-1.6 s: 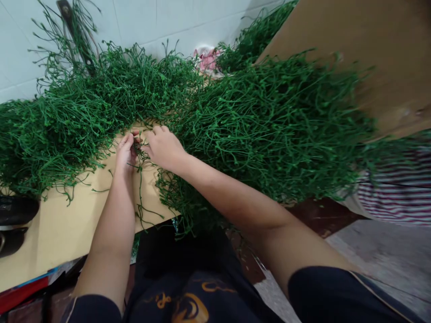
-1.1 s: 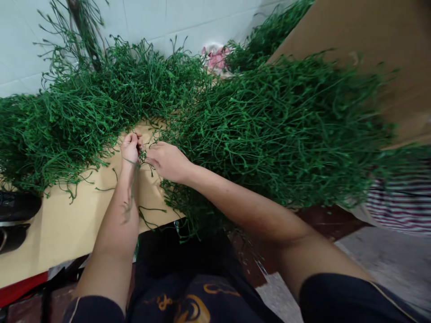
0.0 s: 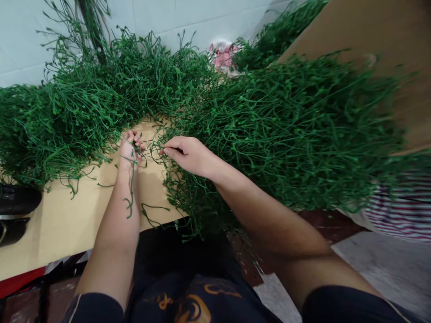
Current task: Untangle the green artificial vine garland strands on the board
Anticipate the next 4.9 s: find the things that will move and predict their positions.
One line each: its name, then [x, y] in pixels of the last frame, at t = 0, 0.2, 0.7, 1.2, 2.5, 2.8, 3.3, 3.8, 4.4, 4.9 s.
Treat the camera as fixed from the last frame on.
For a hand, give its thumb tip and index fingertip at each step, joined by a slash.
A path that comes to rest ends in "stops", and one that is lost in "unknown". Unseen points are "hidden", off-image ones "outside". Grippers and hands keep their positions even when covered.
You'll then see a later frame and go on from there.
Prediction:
small tangle of green vine strands: [136, 151] [140, 154] [156, 148] [163, 145] [166, 148] [167, 142] [165, 142] [155, 146] [154, 151] [156, 160]
left hand: [133, 126]/[135, 133] [140, 120]/[146, 132] [166, 131]/[161, 136] [174, 136]/[171, 144] [175, 132]/[177, 139] [182, 132]/[179, 131] [177, 128]/[169, 140] [154, 120]/[161, 123] [139, 121]/[153, 114] [149, 128]/[159, 135]
right hand: [165, 150]/[162, 158] [167, 145]/[170, 154] [168, 136]/[171, 133] [170, 130]/[168, 133] [212, 95]/[214, 97] [181, 126]/[182, 128] [170, 122]/[167, 125] [195, 129]/[194, 136] [160, 155]/[162, 159] [163, 164]/[166, 170]

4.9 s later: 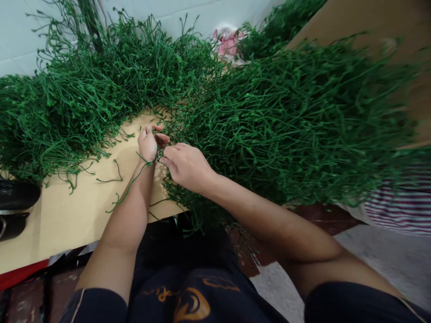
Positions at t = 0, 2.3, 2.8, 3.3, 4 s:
small tangle of green vine strands: [155, 154] [142, 154] [137, 158] [148, 137] [156, 132]
left hand: [147, 122]/[159, 129] [122, 123]/[134, 129] [115, 123]/[134, 128] [131, 116]/[153, 118] [147, 108]/[160, 118]
right hand: [163, 159]/[166, 164] [149, 164]/[152, 168] [155, 211]/[161, 219] [237, 115]/[245, 127] [182, 138]/[176, 140]

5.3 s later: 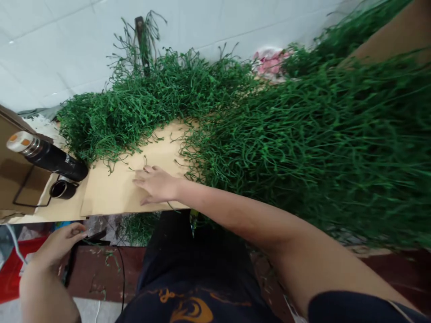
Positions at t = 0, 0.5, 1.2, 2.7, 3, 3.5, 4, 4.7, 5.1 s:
looped bunch of green vine strands: hidden hidden hidden [180, 132] [180, 132] [189, 129] [189, 128] [189, 125] [192, 125]
left hand: [89, 231]/[86, 232] [96, 158]/[93, 152] unknown
right hand: [140, 205]/[134, 183] [182, 183]/[178, 174] [183, 176]/[180, 168] [190, 121]/[190, 124] [186, 124]/[187, 128] [195, 117]/[194, 120] [188, 116]/[181, 126] [189, 116]/[190, 128] [197, 108]/[195, 121]

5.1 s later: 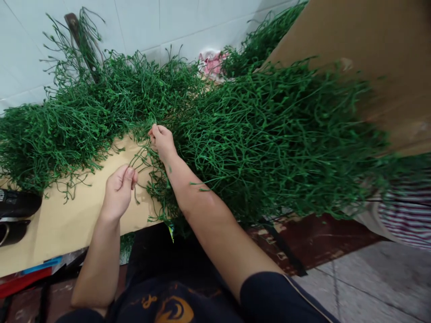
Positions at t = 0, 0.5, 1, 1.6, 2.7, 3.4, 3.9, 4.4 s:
looped bunch of green vine strands: [145, 142] [135, 136] [133, 140] [148, 144] [147, 142] [145, 135] [147, 135] [154, 136]
left hand: [136, 164]/[136, 181] [134, 144]/[131, 138] [133, 151]/[137, 150] [149, 174]/[155, 178] [146, 158]/[148, 163] [145, 140]/[141, 139] [141, 138]/[138, 142] [152, 154]/[150, 163]
right hand: [149, 121]/[150, 134] [137, 128]/[143, 141] [132, 137]/[137, 145] [152, 128]/[154, 134] [146, 128]/[149, 132] [147, 118]/[149, 125] [152, 109]/[150, 124] [156, 115]/[160, 127]

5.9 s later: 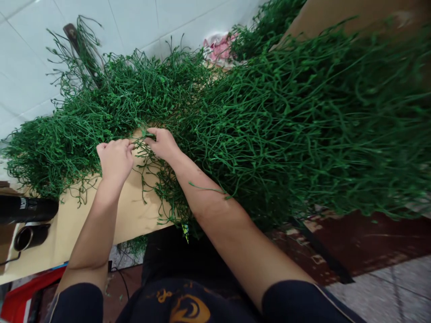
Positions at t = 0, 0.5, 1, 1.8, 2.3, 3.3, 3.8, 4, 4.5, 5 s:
looped bunch of green vine strands: [143, 146] [150, 145] [146, 140] [152, 145] [149, 142] [153, 141] [160, 137] [159, 137] [159, 131] [225, 55]
left hand: [131, 147]/[133, 154] [153, 187]/[148, 203] [143, 145]/[135, 133] [134, 159]/[134, 171] [127, 139]/[128, 144] [104, 143]/[106, 148] [168, 139]/[159, 117] [157, 149]/[155, 146] [148, 153]/[150, 156] [180, 183]/[184, 190]
right hand: [145, 140]/[141, 138] [153, 130]/[152, 131] [141, 129]/[149, 134] [158, 114]/[163, 126] [153, 113]/[156, 129] [155, 110]/[159, 125] [159, 106]/[159, 124] [163, 102]/[159, 123] [163, 99]/[161, 116] [215, 47]/[199, 75]

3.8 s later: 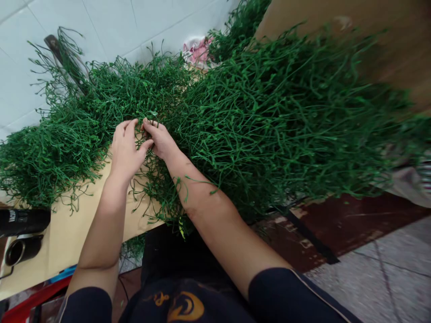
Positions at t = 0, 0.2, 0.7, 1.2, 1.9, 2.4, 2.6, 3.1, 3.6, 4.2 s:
looped bunch of green vine strands: [146, 139] [146, 140] [144, 134] [197, 60] [166, 102] [153, 129] [151, 127] [148, 140] [166, 121] [149, 108]
left hand: [154, 141]/[143, 121] [145, 151]/[143, 148] [136, 156]/[139, 159] [166, 182]/[171, 188] [161, 165]/[153, 148] [163, 140]/[158, 136] [148, 139]/[147, 144] [146, 147]/[146, 155] [147, 152]/[148, 162] [141, 152]/[144, 172]
right hand: [142, 111]/[144, 127] [146, 106]/[144, 126] [145, 103]/[146, 120] [187, 54]/[177, 80] [153, 110]/[172, 100] [150, 129]/[158, 127] [152, 125]/[160, 127] [142, 151]/[153, 148] [150, 109]/[165, 134] [137, 100]/[150, 116]

